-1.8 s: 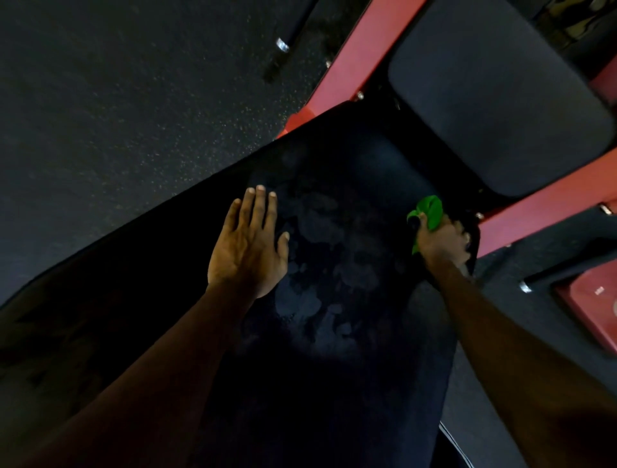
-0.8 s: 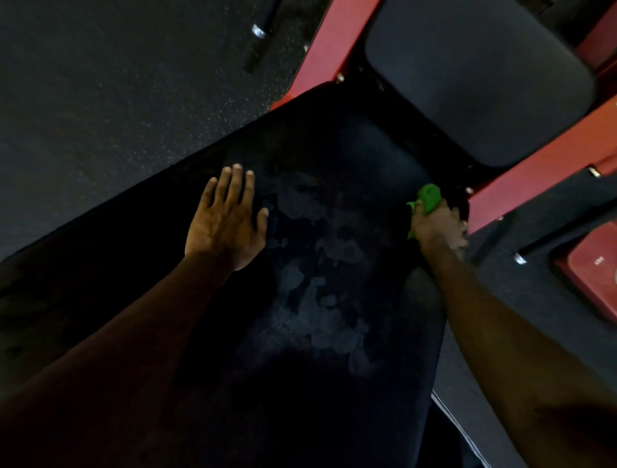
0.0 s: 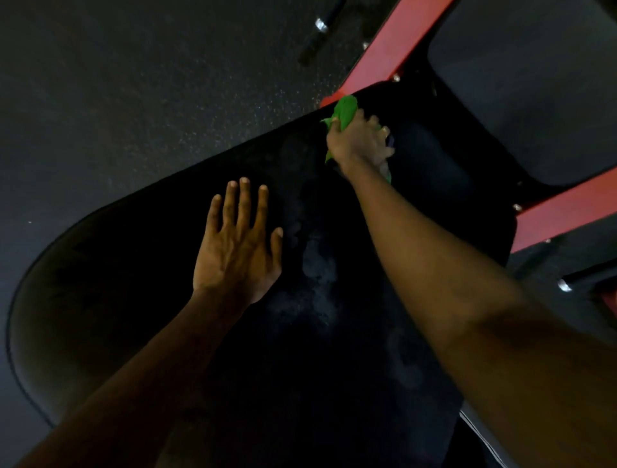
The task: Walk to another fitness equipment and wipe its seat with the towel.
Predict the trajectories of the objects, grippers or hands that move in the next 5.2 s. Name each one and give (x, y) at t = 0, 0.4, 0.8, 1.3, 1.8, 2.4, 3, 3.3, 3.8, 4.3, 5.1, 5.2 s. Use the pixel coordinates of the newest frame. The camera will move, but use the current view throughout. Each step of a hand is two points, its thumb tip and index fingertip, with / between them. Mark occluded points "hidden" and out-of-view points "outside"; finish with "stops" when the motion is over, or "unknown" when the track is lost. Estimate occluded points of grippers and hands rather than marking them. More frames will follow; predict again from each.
green and black towel: (345, 121) (310, 134) (337, 154) (336, 236) (368, 270) (344, 212) (260, 229) (281, 165) (230, 180) (217, 201) (301, 119) (294, 141)
left hand: (276, 228)/(256, 186) (277, 228)/(257, 186) (276, 228)/(256, 187) (278, 230)/(258, 187) (299, 293)/(274, 250) (298, 320)/(274, 275) (280, 336)/(254, 285) (281, 336)/(254, 284) (193, 313)/(145, 264) (192, 313)/(144, 261) (192, 312)/(146, 258) (194, 311)/(149, 257)
right hand: (330, 126)/(348, 123) (303, 129)/(322, 122) (342, 160)/(360, 155) (328, 239)/(347, 223) (360, 281)/(378, 265) (332, 225)/(352, 212) (255, 240)/(259, 201) (274, 172)/(286, 139) (225, 184)/(228, 148) (218, 216)/(215, 172) (299, 131)/(309, 106) (288, 164)/(297, 130)

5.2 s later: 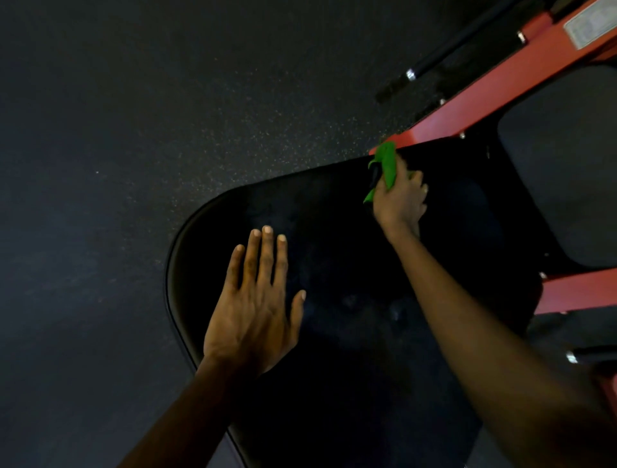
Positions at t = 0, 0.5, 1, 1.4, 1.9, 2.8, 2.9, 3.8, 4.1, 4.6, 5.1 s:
green and black towel: (388, 171) (405, 174) (434, 196) (411, 284) (420, 250) (414, 252) (423, 223) (424, 207) (410, 254) (431, 237) (471, 224)
left hand: (300, 290)/(274, 237) (299, 293)/(272, 241) (335, 291)/(317, 235) (385, 274)/(374, 232) (385, 277)/(371, 236) (383, 278)/(369, 237) (384, 278)/(370, 238) (384, 278)/(373, 238) (385, 279)/(373, 239) (401, 282)/(393, 243) (421, 291)/(415, 253)
right hand: (378, 188)/(391, 162) (402, 183)/(413, 162) (430, 205)/(442, 187) (411, 284)/(419, 255) (416, 253)/(429, 231) (411, 244)/(428, 218) (419, 220)/(436, 199) (420, 213)/(430, 190) (406, 258)/(414, 232) (430, 250)/(440, 227) (471, 227)/(481, 215)

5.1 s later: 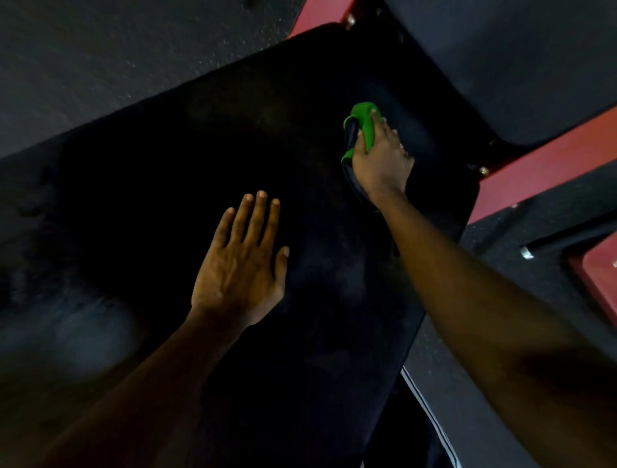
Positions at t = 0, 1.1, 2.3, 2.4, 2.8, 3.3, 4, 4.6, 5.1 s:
green and black towel: (365, 135) (370, 291) (335, 289) (297, 361) (288, 225) (232, 278) (170, 234) (139, 204) (193, 88)
left hand: (283, 246)/(269, 200) (253, 311)/(235, 260) (250, 310)/(228, 257) (234, 313)/(207, 260) (201, 323)/(165, 268) (149, 324)/(123, 266) (103, 310)/(69, 247) (98, 309)/(69, 243) (100, 307)/(61, 242)
right hand: (362, 139)/(376, 120) (362, 302)/(377, 267) (322, 306)/(339, 269) (289, 368)/(303, 322) (278, 232)/(293, 197) (221, 272)/(226, 231) (154, 236)/(164, 192) (126, 212)/(136, 172) (178, 96)/(197, 75)

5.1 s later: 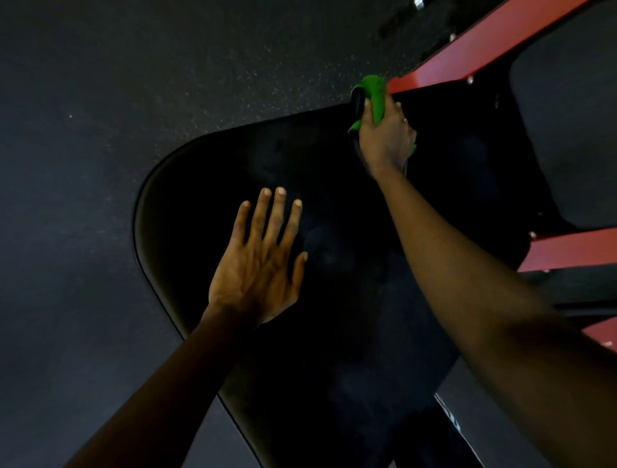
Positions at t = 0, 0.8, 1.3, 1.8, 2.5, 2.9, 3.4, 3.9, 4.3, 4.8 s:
green and black towel: (374, 109) (338, 139) (271, 112) (241, 214) (306, 255) (310, 349) (314, 267) (380, 301) (412, 352) (385, 382)
left hand: (301, 252)/(290, 198) (254, 238)/(233, 182) (247, 234)/(219, 174) (211, 276)/(181, 218) (261, 329)/(240, 276) (259, 322)/(240, 272) (264, 316)/(244, 268) (326, 352)/(315, 304) (332, 355)/(316, 304) (332, 353)/(316, 304)
right hand: (365, 112)/(377, 99) (329, 142)/(342, 123) (261, 106)/(274, 93) (224, 205)/(236, 174) (299, 257)/(306, 228) (293, 347)/(301, 310) (306, 277)/(317, 248) (378, 304)/(387, 275) (410, 356)/(424, 333) (383, 372)/(397, 343)

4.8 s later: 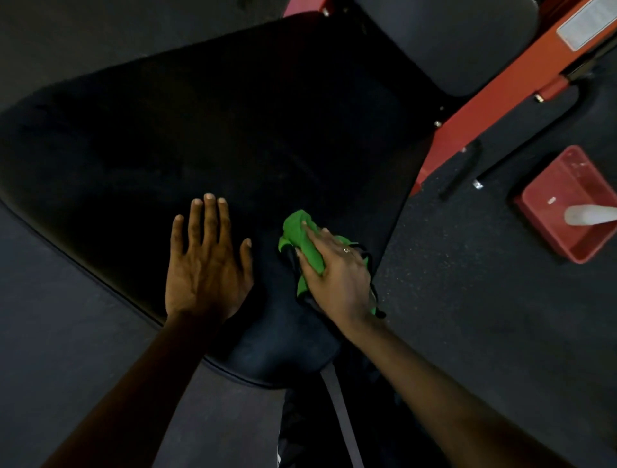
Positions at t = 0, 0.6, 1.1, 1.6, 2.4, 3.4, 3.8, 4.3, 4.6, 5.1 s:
green and black towel: (312, 256) (330, 235) (315, 140) (273, 206) (113, 119) (109, 198) (42, 111) (152, 213) (160, 190) (201, 156)
left hand: (242, 238)/(212, 202) (242, 238)/(213, 200) (243, 239)/(212, 200) (200, 237)/(179, 196) (77, 200)/(4, 157) (60, 213)/(14, 158) (57, 213)/(15, 157) (61, 209)/(14, 158) (118, 223)/(93, 177) (163, 236)/(131, 196)
right hand: (304, 245)/(311, 219) (320, 241)/(328, 221) (309, 135)/(317, 128) (263, 195)/(272, 172) (95, 123)/(102, 94) (86, 189)/(83, 160) (25, 114)/(29, 87) (132, 209)/(136, 180) (160, 202)/(166, 175) (189, 153)/(196, 133)

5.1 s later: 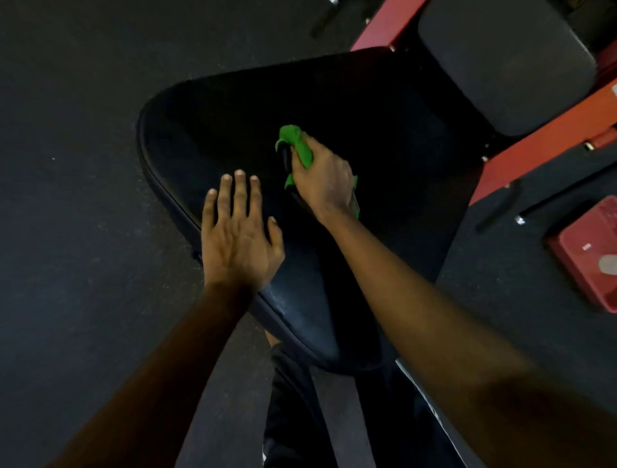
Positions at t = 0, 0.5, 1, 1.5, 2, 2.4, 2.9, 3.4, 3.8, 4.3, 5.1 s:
green and black towel: (302, 154) (340, 279) (378, 326) (350, 326) (297, 309) (339, 344) (306, 322) (350, 325) (289, 314) (298, 336) (265, 296)
left hand: (269, 218)/(246, 180) (272, 218)/(251, 177) (283, 255)/(289, 218) (274, 250)/(285, 218) (271, 248)/(285, 216) (265, 255)/(283, 220) (260, 251)/(278, 225) (261, 254)/(282, 224) (256, 253)/(282, 226) (247, 248)/(274, 223) (216, 222)/(245, 201)
right hand: (296, 150)/(301, 135) (325, 269)/(339, 249) (368, 316)/(381, 296) (352, 318)/(367, 299) (286, 294)/(309, 282) (333, 329)/(354, 316) (313, 320)/(349, 301) (342, 325)/(388, 322) (287, 306)/(331, 294) (288, 325)/(322, 325) (262, 277)/(280, 282)

